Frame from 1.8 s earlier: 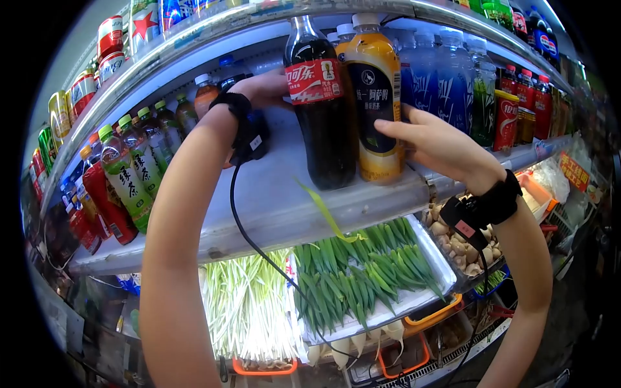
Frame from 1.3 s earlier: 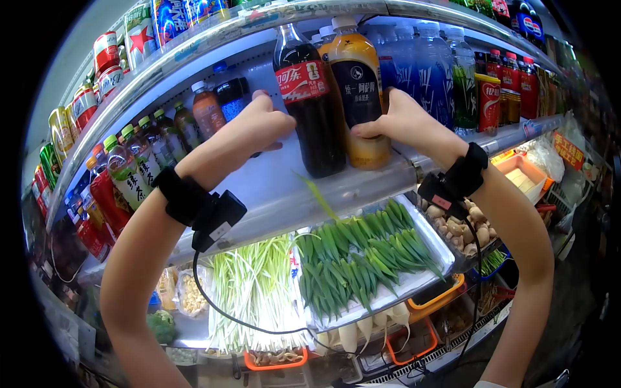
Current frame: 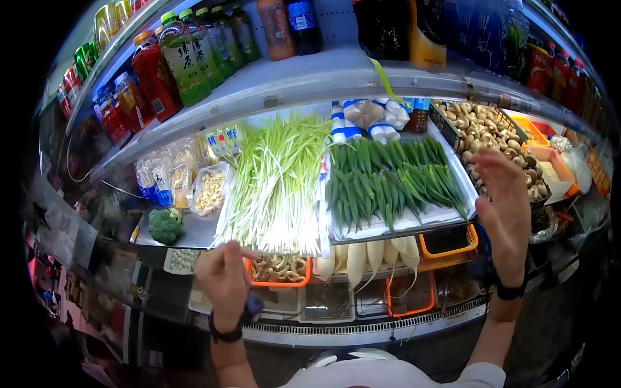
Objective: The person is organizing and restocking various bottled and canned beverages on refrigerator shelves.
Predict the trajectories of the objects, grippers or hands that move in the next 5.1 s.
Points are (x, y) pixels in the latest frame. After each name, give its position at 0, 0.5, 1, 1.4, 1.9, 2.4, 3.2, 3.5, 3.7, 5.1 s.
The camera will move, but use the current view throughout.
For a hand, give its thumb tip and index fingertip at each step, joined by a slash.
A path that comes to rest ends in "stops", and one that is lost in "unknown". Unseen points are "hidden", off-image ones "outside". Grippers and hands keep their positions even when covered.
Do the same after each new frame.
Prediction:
Pepsi bottle: (303, 21) (303, 21) (303, 21) (303, 21) (300, 14) (305, 14) (295, 10) stops
peach-orange drink bottle with white cap: (275, 27) (275, 27) (275, 27) (275, 27) (275, 27) (275, 27) (288, 23) (275, 26) (265, 25) (257, 28)
left hand: (231, 238)/(251, 253) (193, 307)/(197, 298) (171, 255)/(172, 247) (100, 142)/(98, 130) (118, 51)/(119, 44) (190, 28)/(196, 25) (292, 4)/(253, 5) (284, 4)/(273, 7) outside/(267, 5) (272, 22)/(270, 25)
right hand: (480, 196)/(489, 154) (427, 235)/(431, 207) (285, 225)/(298, 193) (195, 12)/(223, 2) (272, 4)/outside outside outside (267, 1)/outside (270, 14)/(291, 2) (309, 62)/(333, 22)

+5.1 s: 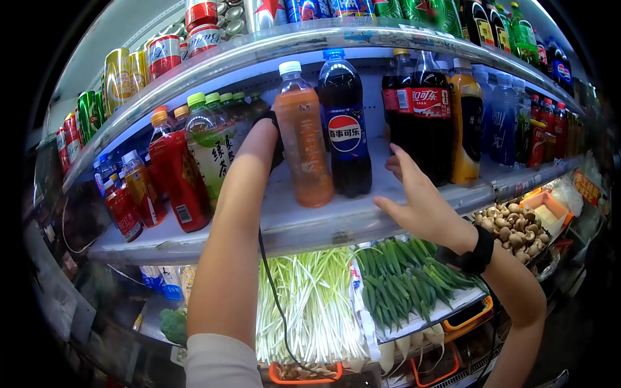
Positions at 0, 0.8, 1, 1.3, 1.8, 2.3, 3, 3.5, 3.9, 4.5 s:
second peach-orange drink bottle with white cap: hidden hidden (284, 123) (283, 124) (279, 109) stops
left hand: (302, 123)/(296, 125) (302, 122)/(308, 117) (304, 122)/(307, 117) (291, 117)/(296, 117) (313, 107)/(276, 111) (325, 138)/(286, 134) stops
right hand: (380, 196)/(396, 147) (380, 187)/(386, 148) (381, 138)/(384, 124) (361, 81)/(365, 89) (331, 97)/(336, 102) (325, 102)/(332, 103) (321, 102)/(326, 102) (326, 115)/(326, 120) (332, 119)/(328, 121) (339, 120)/(338, 124)

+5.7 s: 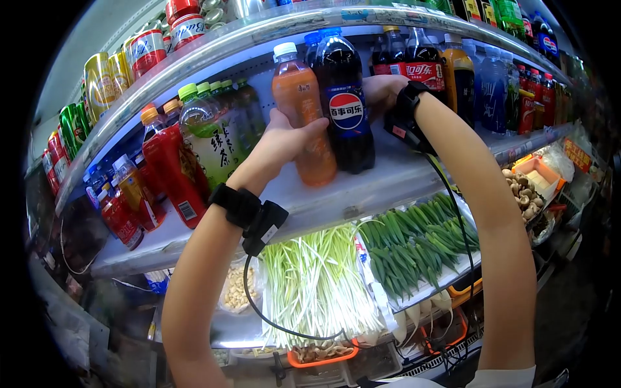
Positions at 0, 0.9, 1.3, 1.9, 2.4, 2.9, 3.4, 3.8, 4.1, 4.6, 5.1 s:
green tea bottle: (209, 144) (209, 144) (209, 144) (209, 144) (209, 144) (209, 144) (209, 144) (209, 144) (213, 146) (211, 153) (202, 157)
left hand: (324, 119)/(291, 112) (300, 105)/(309, 105) (303, 105)/(313, 109) (306, 96)/(283, 111) (320, 138)/(302, 117) (318, 137)/(305, 113) (311, 138)/(291, 121) (194, 111)/(172, 95) (241, 167)/(204, 159) (228, 178)/(227, 166) (224, 181)/(199, 164)
right hand: (339, 105)/(333, 101) (361, 119)/(343, 103) (342, 129)/(334, 108) (342, 134)/(346, 114) (348, 133)/(340, 114) (349, 132)/(338, 108) (361, 141)/(352, 113) (392, 158)/(391, 114) (331, 238)/(324, 181) (260, 170)/(255, 151) (221, 136)/(234, 136)

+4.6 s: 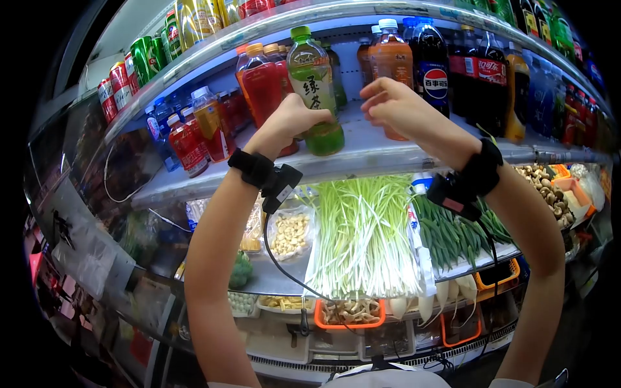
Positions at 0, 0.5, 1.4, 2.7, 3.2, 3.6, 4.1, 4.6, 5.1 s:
green tea bottle: (314, 92) (305, 93) (296, 95) stops
Mirinda orange soda bottle: (244, 78) (244, 78) (244, 78) (244, 78) (244, 78) (244, 78) (244, 78) (244, 78) (262, 91)
left hand: (326, 116)/(323, 108) (323, 117)/(296, 101) (309, 124)/(282, 104) (286, 116)/(264, 103) (274, 127)/(242, 112) (208, 163)/(194, 152) (173, 172)/(165, 154) (220, 107)/(207, 91) (273, 88)/(243, 79)
right hand: (370, 108)/(363, 95) (316, 83)/(326, 87) (315, 105)/(311, 99) (299, 121)/(314, 98) (303, 122)/(319, 100) (313, 175)/(331, 132) (329, 181)/(334, 152) (326, 182)/(331, 161) (329, 186)/(333, 165)

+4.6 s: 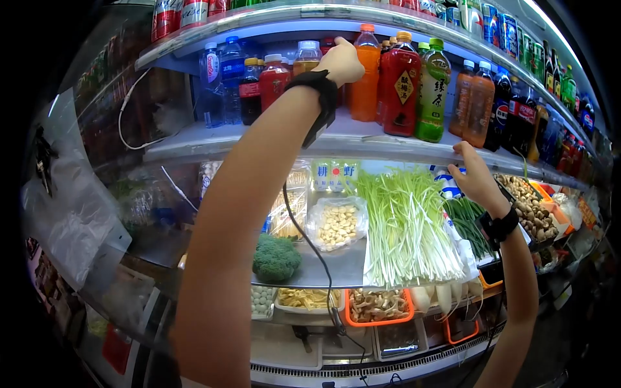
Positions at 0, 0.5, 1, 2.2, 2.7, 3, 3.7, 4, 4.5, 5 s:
left hand: (356, 67)/(335, 47) (383, 74)/(344, 55) (381, 67)/(364, 68) (379, 89)/(362, 80) (383, 94)/(361, 77) (369, 88)/(365, 82) (354, 76)/(354, 82) (354, 79)/(354, 87) (351, 91)/(349, 93) (348, 96)/(350, 97)
right hand: (453, 163)/(457, 148) (459, 166)/(462, 151) (457, 165)/(460, 152) (436, 144)/(440, 130) (423, 147)/(426, 133) (439, 151)/(442, 137) (481, 174)/(482, 163) (474, 171)/(475, 159) (451, 171)/(452, 157) (438, 162)/(437, 149)

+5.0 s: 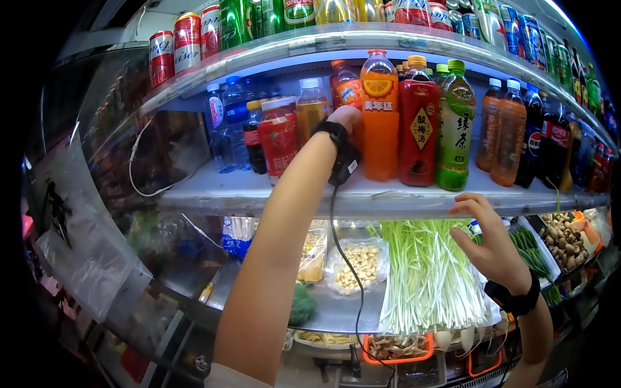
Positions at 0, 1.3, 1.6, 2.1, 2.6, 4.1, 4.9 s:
second orange soda bottle: (346, 102) (362, 100) hidden hidden hidden hidden hidden
short red drink bottle with white cap: (279, 139) (279, 139) (279, 139) (279, 139) (277, 147) (275, 146) (271, 151)
amber tea bottle with white cap: (312, 112) (312, 112) (312, 112) (312, 112) (314, 131) (308, 137) (309, 136)
left hand: (366, 130)/(368, 131) (372, 134)/(379, 120) (375, 131)/(383, 121) (329, 103)/(329, 87) (292, 157)/(251, 130) (278, 157)/(279, 141) (274, 163)/(277, 146)
right hand: (456, 229)/(457, 211) (461, 201)/(460, 190) (464, 198)/(463, 186) (417, 151)/(414, 132) (308, 132)/(321, 121) (287, 150)/(315, 133) (297, 159)/(329, 132)

